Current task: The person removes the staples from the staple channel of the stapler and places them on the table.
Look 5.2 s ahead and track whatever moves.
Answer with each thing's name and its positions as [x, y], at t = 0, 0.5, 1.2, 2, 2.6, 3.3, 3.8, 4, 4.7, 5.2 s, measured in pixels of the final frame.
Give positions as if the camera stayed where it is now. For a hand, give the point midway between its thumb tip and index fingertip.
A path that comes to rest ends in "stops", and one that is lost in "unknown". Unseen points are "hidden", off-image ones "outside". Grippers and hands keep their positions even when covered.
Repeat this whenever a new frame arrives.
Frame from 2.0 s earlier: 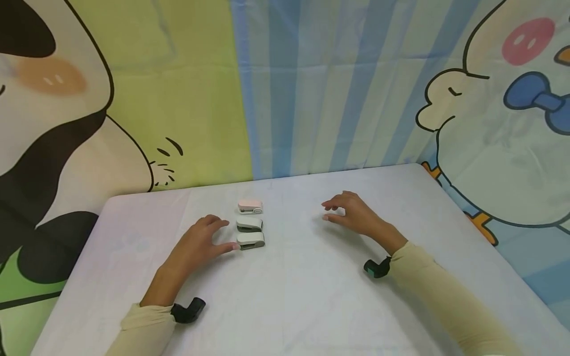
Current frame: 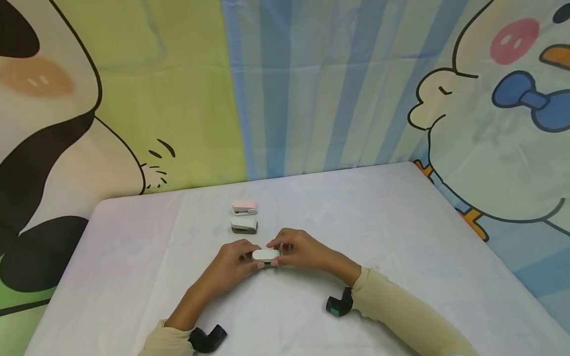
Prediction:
white and grey mini stapler: [265, 256] [273, 275] [276, 284] [276, 284] [278, 283] [283, 282] [284, 282] [285, 282] [286, 275] [283, 277]
left hand: [261, 261] [267, 282] [268, 293] [264, 292] [268, 292] [268, 292] [268, 292] [268, 292] [266, 286] [270, 285]
right hand: [268, 258] [275, 279] [274, 287] [265, 289] [275, 282] [294, 280] [302, 282] [302, 282] [300, 274] [283, 266]

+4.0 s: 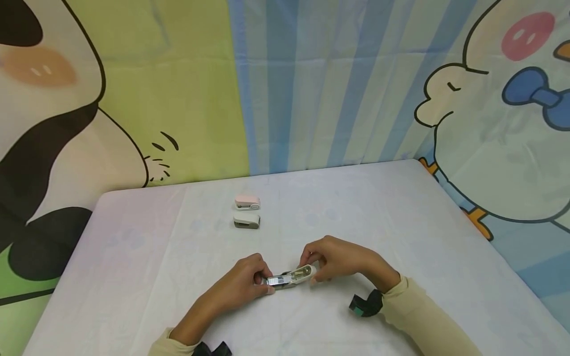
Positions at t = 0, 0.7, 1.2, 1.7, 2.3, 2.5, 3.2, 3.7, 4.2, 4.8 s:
right hand: [305, 278] [302, 271] [286, 262] [277, 275] [280, 276] [281, 277] [277, 276] stops

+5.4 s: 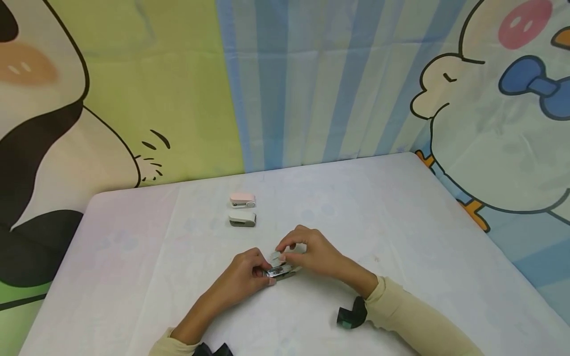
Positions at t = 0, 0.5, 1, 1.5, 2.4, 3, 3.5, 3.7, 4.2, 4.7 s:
small silver strip of staples: [276, 257] [288, 224] [287, 204] stops
right hand: [276, 255] [290, 225] [288, 205] [285, 199] [285, 201] [287, 203] [289, 217] [290, 226] [296, 237] [303, 259]

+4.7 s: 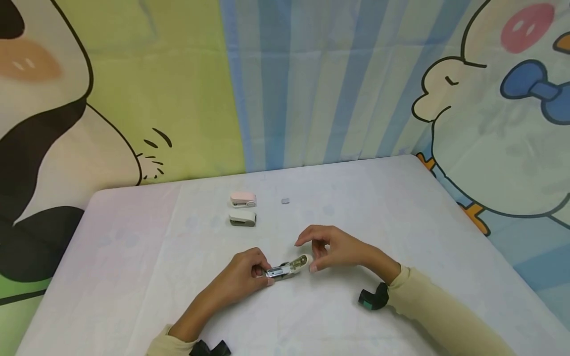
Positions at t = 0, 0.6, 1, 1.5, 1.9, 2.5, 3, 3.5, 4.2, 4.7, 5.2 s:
white and grey mini stapler: [285, 269] [289, 269] [291, 264] [312, 243] [323, 223] [339, 208] [340, 202] [339, 198] stops
left hand: [269, 279] [270, 279] [273, 272] [293, 250] [306, 230] [322, 213] [323, 205] [322, 200] [313, 201] [298, 198] [276, 195]
right hand: [302, 259] [305, 265] [307, 259] [325, 234] [337, 216] [353, 202] [353, 194] [351, 189] [349, 179] [333, 180] [310, 189]

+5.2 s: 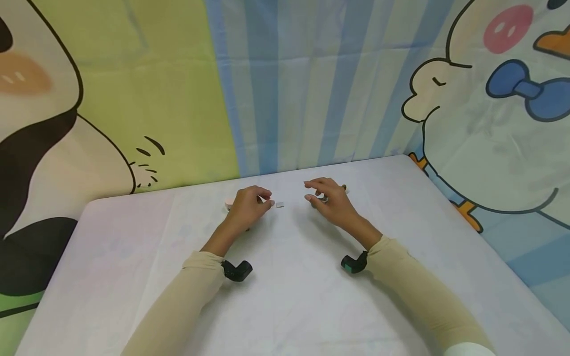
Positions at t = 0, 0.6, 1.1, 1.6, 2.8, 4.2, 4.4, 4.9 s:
white and grey mini stapler: [236, 224] [236, 224] [238, 223] [239, 224] [255, 231] [277, 265] stops
left hand: [270, 199] [233, 205] [229, 219] [229, 226] [247, 235] [270, 269] stops
right hand: [303, 191] [283, 205] [269, 212] [253, 222] [261, 232] [284, 266] stops

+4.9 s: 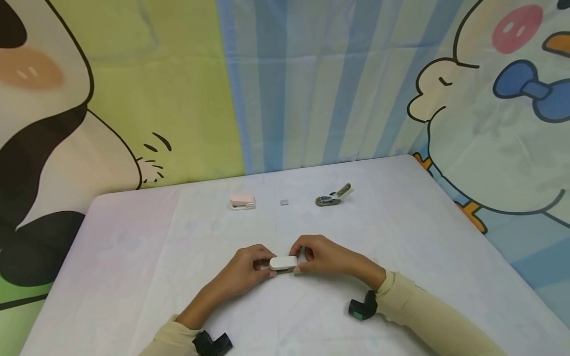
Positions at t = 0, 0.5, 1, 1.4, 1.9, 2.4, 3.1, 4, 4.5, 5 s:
right hand: [290, 266] [275, 268] [271, 270] [272, 270] [272, 270] [272, 270] [276, 267] [288, 263] [303, 262] [307, 262]

